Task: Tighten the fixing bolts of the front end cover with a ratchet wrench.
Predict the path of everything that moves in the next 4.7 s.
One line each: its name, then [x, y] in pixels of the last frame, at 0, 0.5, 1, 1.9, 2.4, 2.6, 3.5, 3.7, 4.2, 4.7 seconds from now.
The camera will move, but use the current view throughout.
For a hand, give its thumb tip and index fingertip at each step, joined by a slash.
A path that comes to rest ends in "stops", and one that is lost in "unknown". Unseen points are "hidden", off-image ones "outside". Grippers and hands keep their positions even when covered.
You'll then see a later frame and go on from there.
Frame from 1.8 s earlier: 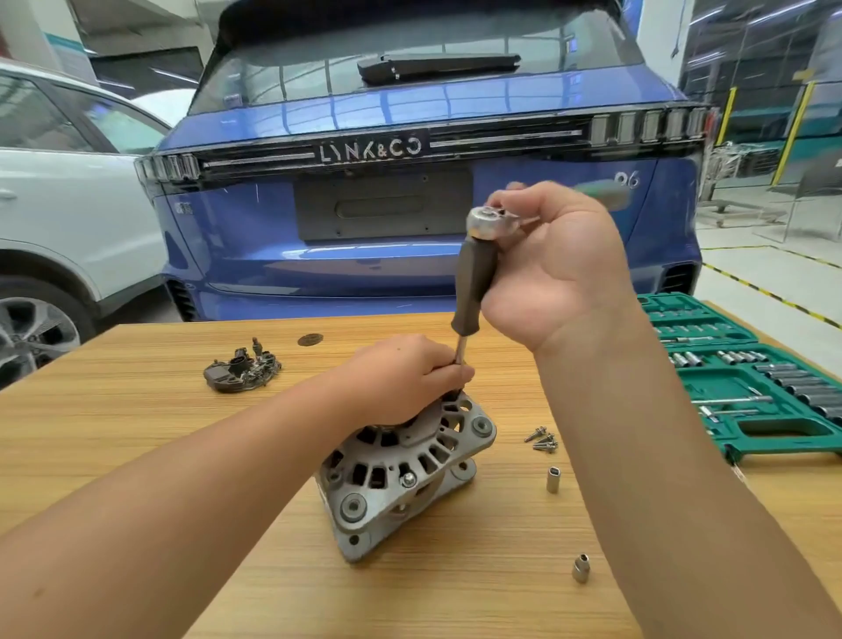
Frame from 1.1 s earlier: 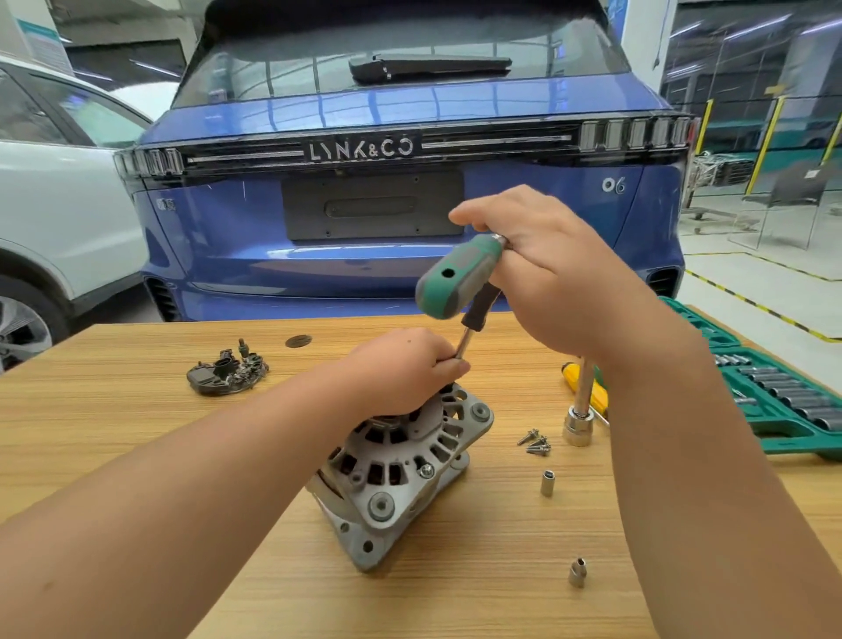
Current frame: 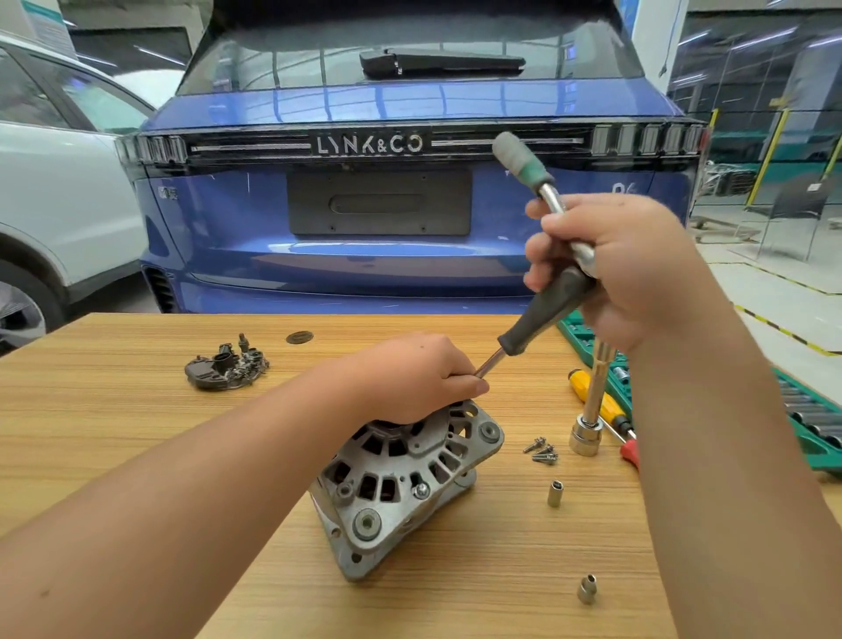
green-handled ratchet wrench with black extension: [566, 244] [538, 269] [485, 236] [514, 236] [527, 293] [517, 283] [542, 239] [544, 241] [540, 243] [580, 250]
left hand: [484, 380]/[439, 399] [475, 377]/[455, 397] [473, 363]/[436, 382] [473, 378]/[455, 397] [484, 368]/[448, 393] [490, 336]/[477, 378] [492, 341]/[478, 391] [488, 334]/[477, 389] [486, 338]/[477, 390] [479, 327]/[475, 386]
right hand: [546, 218]/[529, 215] [473, 229]/[461, 220] [514, 240]/[482, 230] [506, 219]/[545, 220] [509, 235]/[490, 221] [519, 247]/[474, 206] [524, 207]/[518, 201] [542, 221]/[514, 206] [561, 229]/[539, 208] [509, 236]/[508, 241]

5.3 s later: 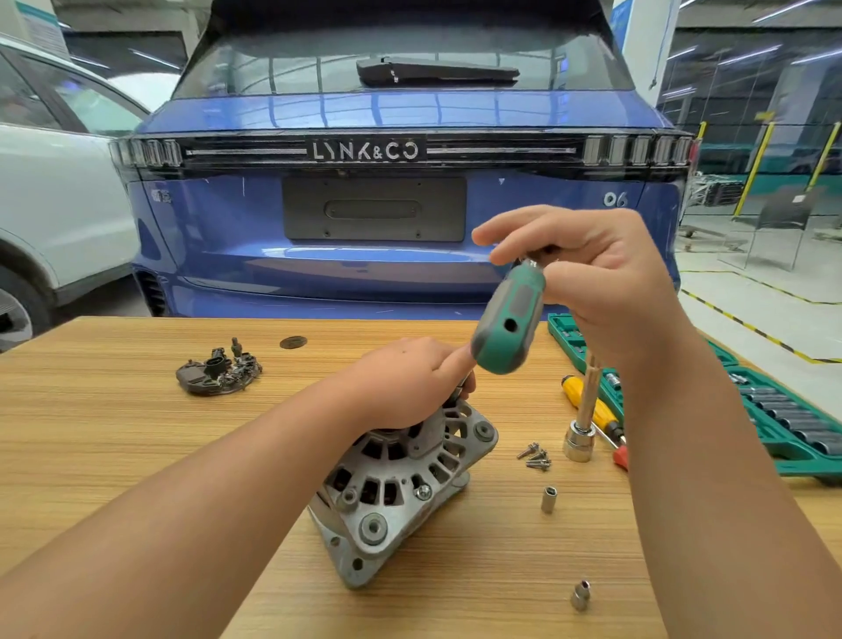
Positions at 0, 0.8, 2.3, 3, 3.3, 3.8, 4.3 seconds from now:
green-handled ratchet wrench with black extension: [517, 300] [535, 245] [520, 297] [460, 207] [481, 207] [536, 254] [537, 257]
right hand: [536, 287]/[489, 257] [539, 221]/[504, 217] [519, 267]/[469, 233] [479, 204]/[474, 231] [491, 210]/[484, 217] [524, 231]/[515, 220] [527, 239]/[511, 225]

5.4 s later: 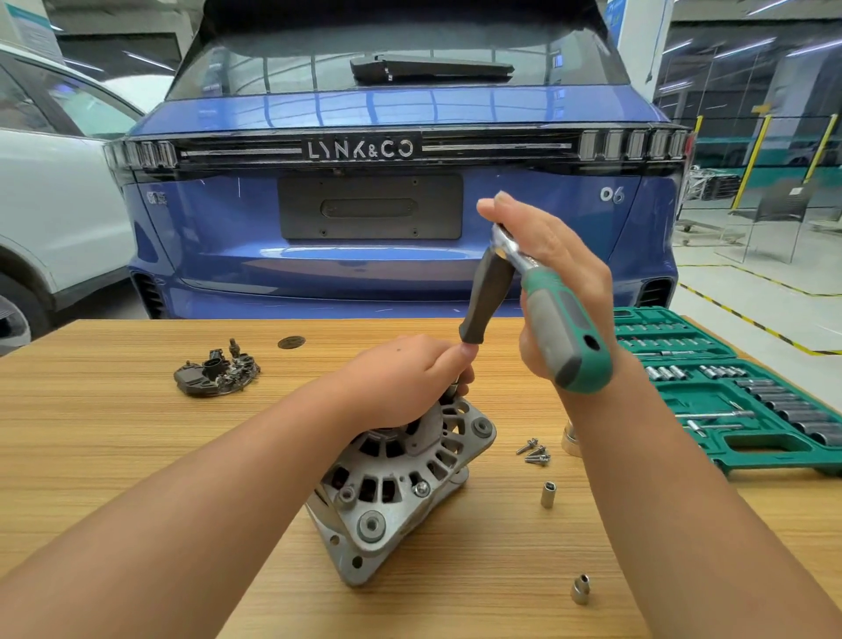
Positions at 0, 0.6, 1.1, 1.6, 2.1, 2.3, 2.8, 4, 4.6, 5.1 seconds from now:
green-handled ratchet wrench with black extension: [533, 279] [444, 198] [521, 270] [498, 323] [352, 262] [352, 270] [427, 242] [439, 340] [380, 332] [442, 258]
silver alternator: [395, 477] [386, 480] [375, 487] [332, 502] [324, 498] [325, 496] [321, 500] [313, 512] [319, 507] [321, 507]
left hand: [468, 339]/[455, 386] [475, 352]/[478, 397] [465, 367]/[461, 418] [417, 360]/[414, 411] [401, 348]/[399, 398] [405, 351]/[400, 400] [414, 356]/[400, 404] [407, 373]/[392, 423] [410, 373]/[398, 413] [415, 371]/[398, 417]
right hand: [505, 232]/[489, 182] [449, 199]/[488, 264] [511, 204]/[534, 213] [450, 268]/[456, 289] [350, 273]/[352, 238] [345, 273]/[367, 269] [369, 207]/[368, 240] [402, 271]/[396, 280] [369, 286]/[383, 257] [412, 227]/[403, 286]

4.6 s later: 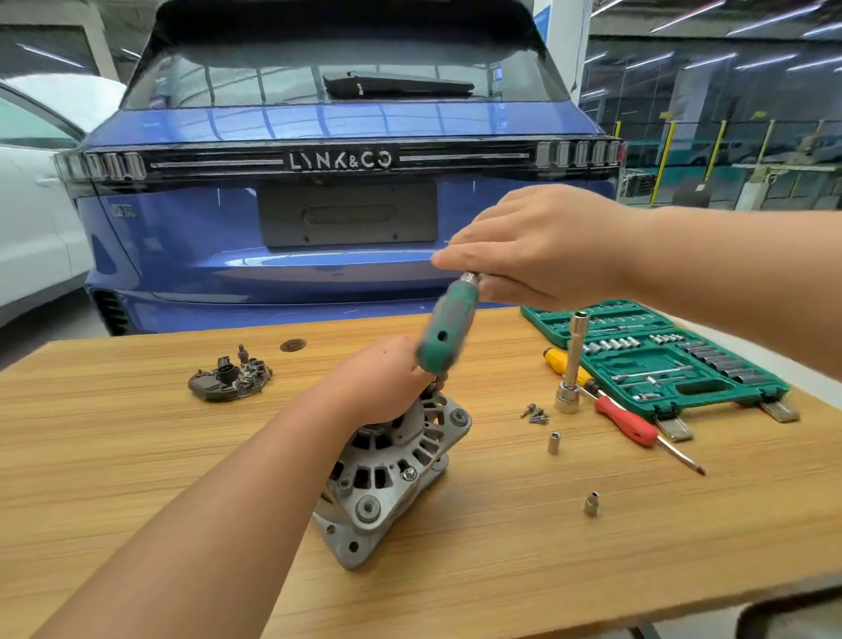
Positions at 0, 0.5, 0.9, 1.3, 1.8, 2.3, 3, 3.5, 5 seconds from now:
green-handled ratchet wrench with black extension: [454, 314] [478, 257] [478, 260] [518, 267] [493, 310] [497, 309] [408, 234] [482, 334] [524, 271]
right hand: [461, 278]/[440, 258] [451, 233]/[449, 280] [487, 251]/[455, 238] [466, 253]/[493, 251] [450, 278]/[456, 275] [468, 301]/[458, 271] [374, 245]/[455, 263] [442, 254]/[465, 293] [477, 227]/[454, 234]

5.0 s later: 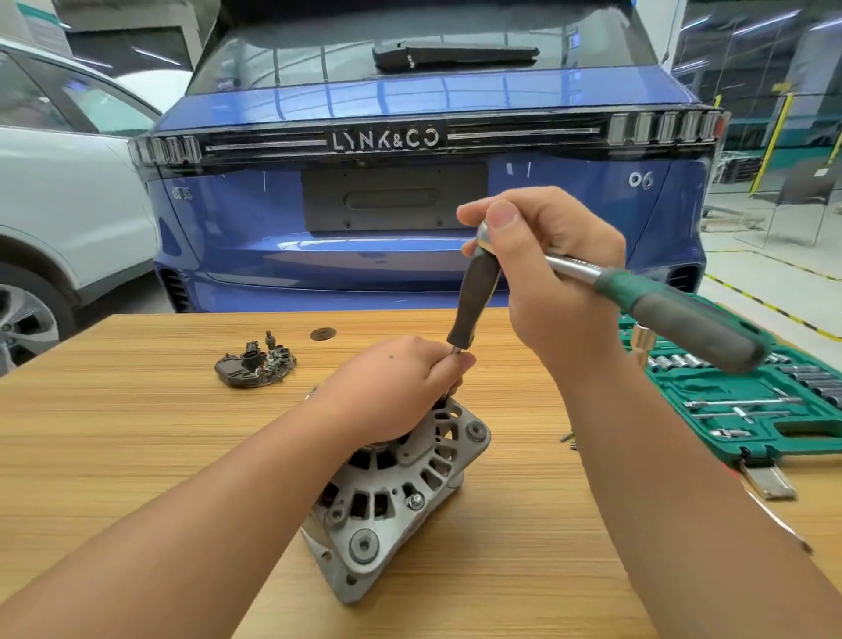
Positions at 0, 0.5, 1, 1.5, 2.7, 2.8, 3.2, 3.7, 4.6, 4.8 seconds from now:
green-handled ratchet wrench with black extension: [566, 267] [551, 254] [556, 261] [521, 245] [525, 262] [518, 258] [528, 252] [543, 253] [526, 253] [557, 255]
right hand: [504, 207]/[475, 217] [470, 236]/[467, 223] [494, 214]/[475, 214] [524, 188]/[460, 205] [547, 180]/[472, 207] [538, 173]/[476, 206] [485, 218]/[463, 230] [480, 241]/[478, 236] [528, 185]/[470, 205] [493, 220]/[477, 217]

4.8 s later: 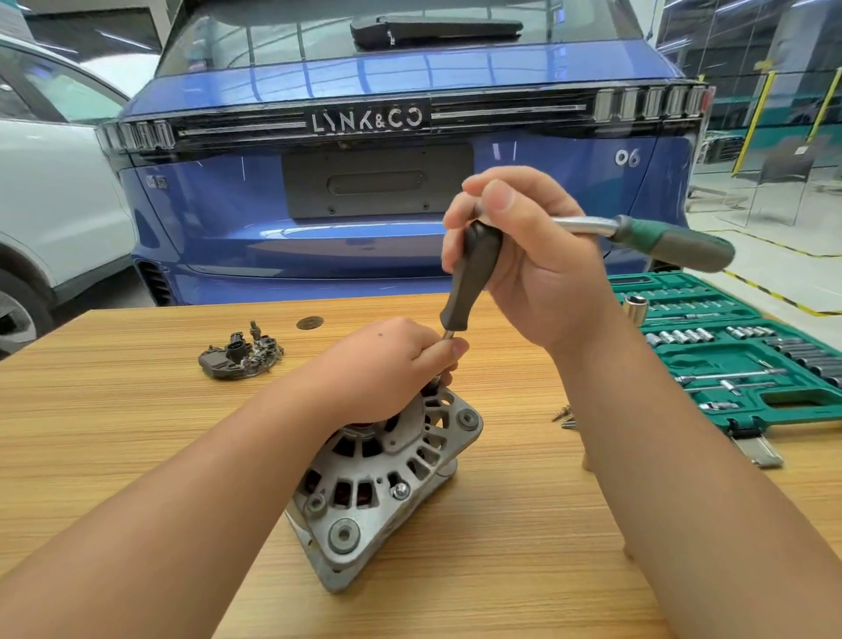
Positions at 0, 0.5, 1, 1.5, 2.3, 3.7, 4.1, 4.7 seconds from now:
green-handled ratchet wrench with black extension: [546, 227] [560, 252] [548, 230] [562, 255] [549, 233] [504, 233] [498, 226] [456, 264]
right hand: [479, 191]/[463, 188] [480, 179]/[467, 193] [494, 173]/[451, 185] [471, 188]/[468, 198] [461, 196]/[454, 203] [465, 175]/[479, 206] [500, 195]/[487, 199] [473, 200]/[474, 150]

